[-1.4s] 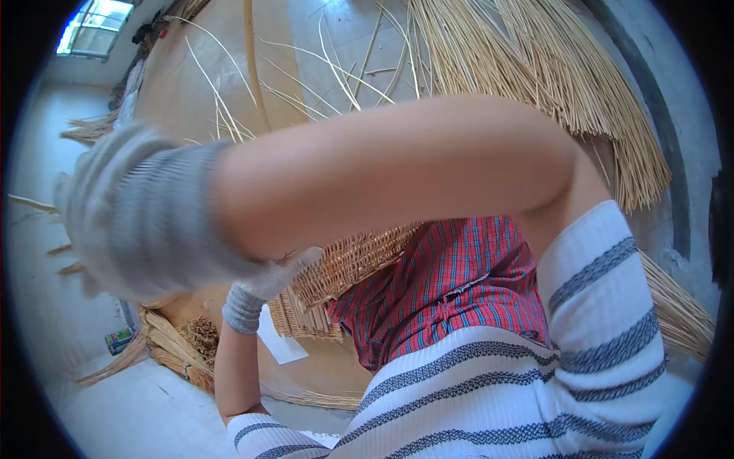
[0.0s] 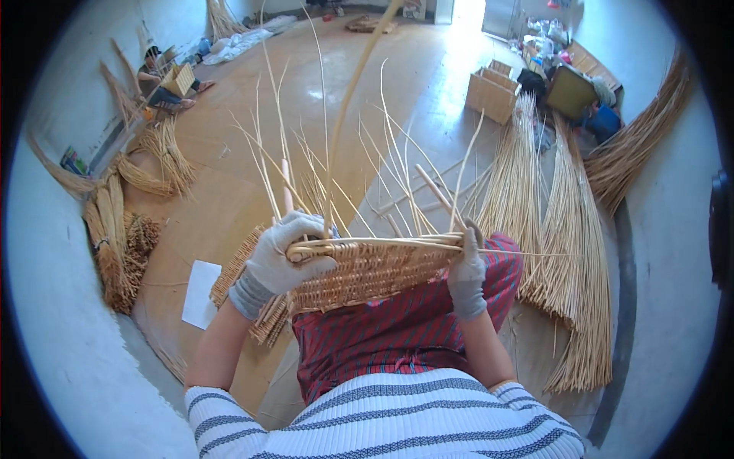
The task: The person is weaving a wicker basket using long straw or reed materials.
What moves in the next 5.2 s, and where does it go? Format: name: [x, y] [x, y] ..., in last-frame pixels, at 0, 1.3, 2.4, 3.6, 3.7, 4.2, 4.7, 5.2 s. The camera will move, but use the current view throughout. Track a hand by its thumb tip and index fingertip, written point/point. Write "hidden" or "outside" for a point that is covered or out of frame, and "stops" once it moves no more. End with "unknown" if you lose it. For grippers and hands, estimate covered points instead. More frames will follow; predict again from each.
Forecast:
partly woven wicker basket: [373, 270] [403, 257] [401, 253] [430, 257] [432, 257] [418, 266] [412, 256] [416, 260]
long weaving reed: [353, 86] [248, 157] [245, 177] [504, 291] [503, 298] [376, 166] [405, 162] hidden
left hand: [335, 268]/[328, 236] [363, 249]/[351, 230] [370, 252]/[376, 225] [397, 256]/[381, 249] [397, 256]/[380, 249] [396, 279]/[388, 250] [391, 270]/[403, 229] [373, 212]/[383, 203]
right hand: [474, 234]/[468, 223] [475, 261]/[462, 266] [345, 182]/[356, 182] [470, 271]/[463, 269] [469, 274]/[462, 272] [375, 188]/[381, 197] [401, 217]/[408, 198] [397, 257]/[400, 253]

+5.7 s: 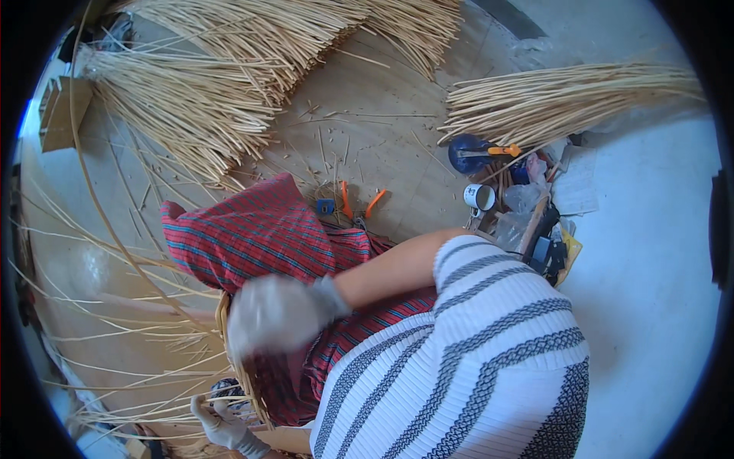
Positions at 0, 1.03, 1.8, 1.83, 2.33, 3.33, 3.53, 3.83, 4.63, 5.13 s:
partly woven wicker basket: [239, 356] [248, 378] hidden hidden hidden [226, 365] [228, 364] [226, 366] [230, 370] [230, 371]
knife with wooden handle: [360, 223] [363, 217] [319, 314] [315, 322] outside [241, 400] [237, 403] [235, 382] [232, 388] [230, 393]
left hand: [214, 400]/[199, 396] [224, 413]/[212, 409] [201, 376]/[190, 374] [201, 376]/[190, 374] [201, 382]/[192, 379] [193, 378]/[185, 375] [191, 377]/[184, 374] [190, 380]/[182, 377] stops
right hand: [255, 348]/[244, 350] [375, 230]/[375, 223] unknown

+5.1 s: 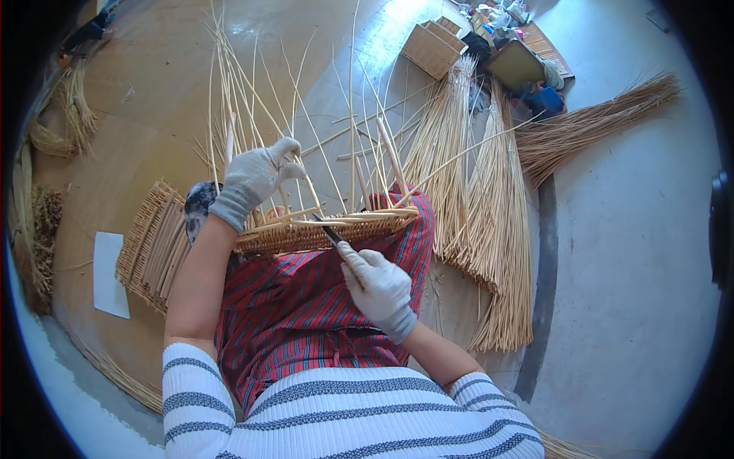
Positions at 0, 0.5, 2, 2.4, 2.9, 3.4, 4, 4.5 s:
knife with wooden handle: [338, 241] [338, 244] [350, 236] [333, 226] [381, 321] stops
left hand: [304, 173]/[291, 155] [304, 177]/[291, 155] [299, 168]/[285, 154] [297, 171]/[290, 152] [303, 170]/[290, 153] [302, 165]/[288, 149] [301, 157]/[290, 136] [303, 158]/[290, 139]
right hand: [350, 269]/[347, 248] [349, 276]/[347, 253] [352, 243]/[342, 232] [340, 238]/[330, 225] [370, 309]/[362, 295] [298, 220]/[307, 212] [303, 221]/[304, 211] [330, 212]/[324, 201]

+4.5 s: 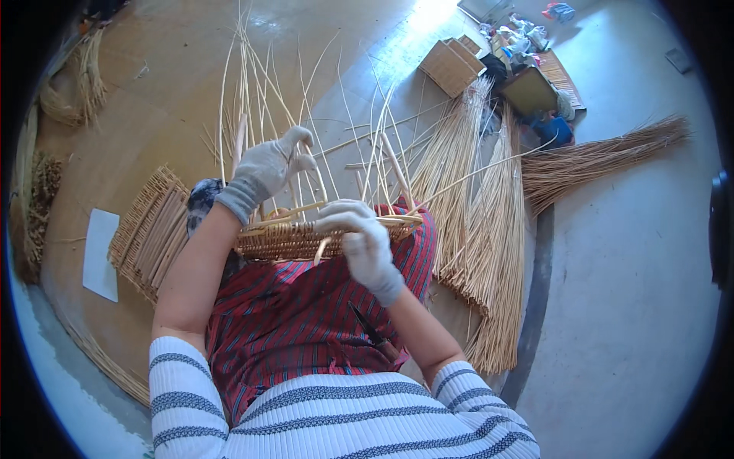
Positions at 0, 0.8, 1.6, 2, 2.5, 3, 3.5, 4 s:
left hand: [314, 162]/[304, 140] [317, 173]/[305, 152] [315, 172]/[304, 150] [323, 187]/[314, 170] [310, 205]/[324, 176] [322, 187]/[316, 182] [329, 201]/[320, 197] [326, 186]/[322, 189]
right hand: [338, 221]/[333, 209] [332, 232]/[329, 220] [363, 193]/[361, 187] [335, 203]/[328, 189] [338, 204]/[339, 197] [335, 208]/[338, 200] [335, 204]/[333, 184] [329, 194]/[329, 187]

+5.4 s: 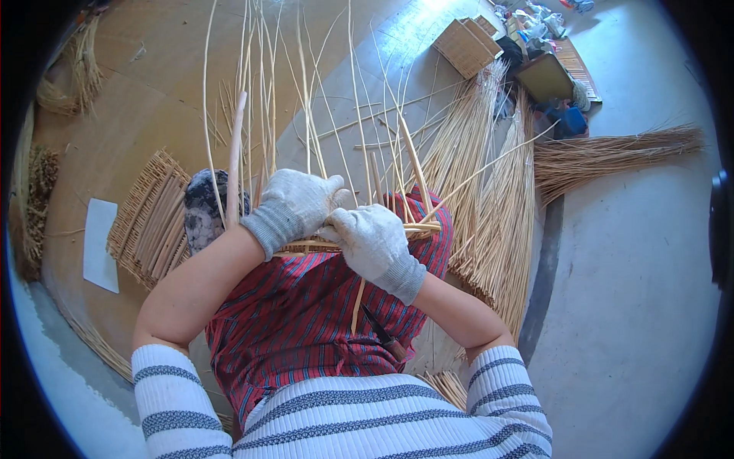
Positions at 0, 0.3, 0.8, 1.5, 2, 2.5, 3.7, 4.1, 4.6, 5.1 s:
knife with wooden handle: [384, 336] [384, 336] [384, 336] [384, 336] [384, 336] [384, 336] [379, 337] [380, 334] [384, 339] [420, 196]
left hand: [341, 209]/[329, 193] [336, 209]/[324, 196] [348, 207]/[330, 202] [350, 206]/[331, 205] [356, 210]/[337, 201] [364, 212]/[345, 203] [342, 174]/[318, 163] [342, 184]/[317, 170] stops
right hand: [325, 234]/[336, 227] [319, 236]/[328, 224] [341, 245]/[338, 231] [364, 248]/[344, 230] [363, 244]/[353, 232] [357, 242]/[350, 234] [385, 358]/[382, 341] [386, 345]/[385, 333] [394, 361]/[392, 336] [504, 171]/[462, 119]

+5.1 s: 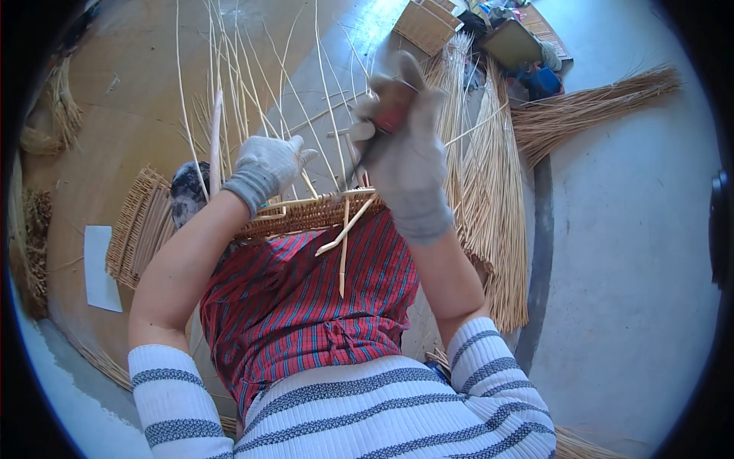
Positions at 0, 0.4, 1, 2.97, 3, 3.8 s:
knife with wooden handle: [376, 138] [313, 139] [303, 147] [291, 156] [291, 157] [297, 148]
left hand: [313, 154]/[289, 153] [297, 158]/[284, 161] [299, 160]/[285, 160] [312, 159]/[290, 158] [312, 159]/[290, 158] [297, 168]/[285, 168]
right hand: [448, 95]/[404, 65] [288, 117]/[307, 92] [289, 118]/[304, 99] [300, 126]/[318, 104] [299, 127]/[318, 106] [308, 108]/[292, 155]

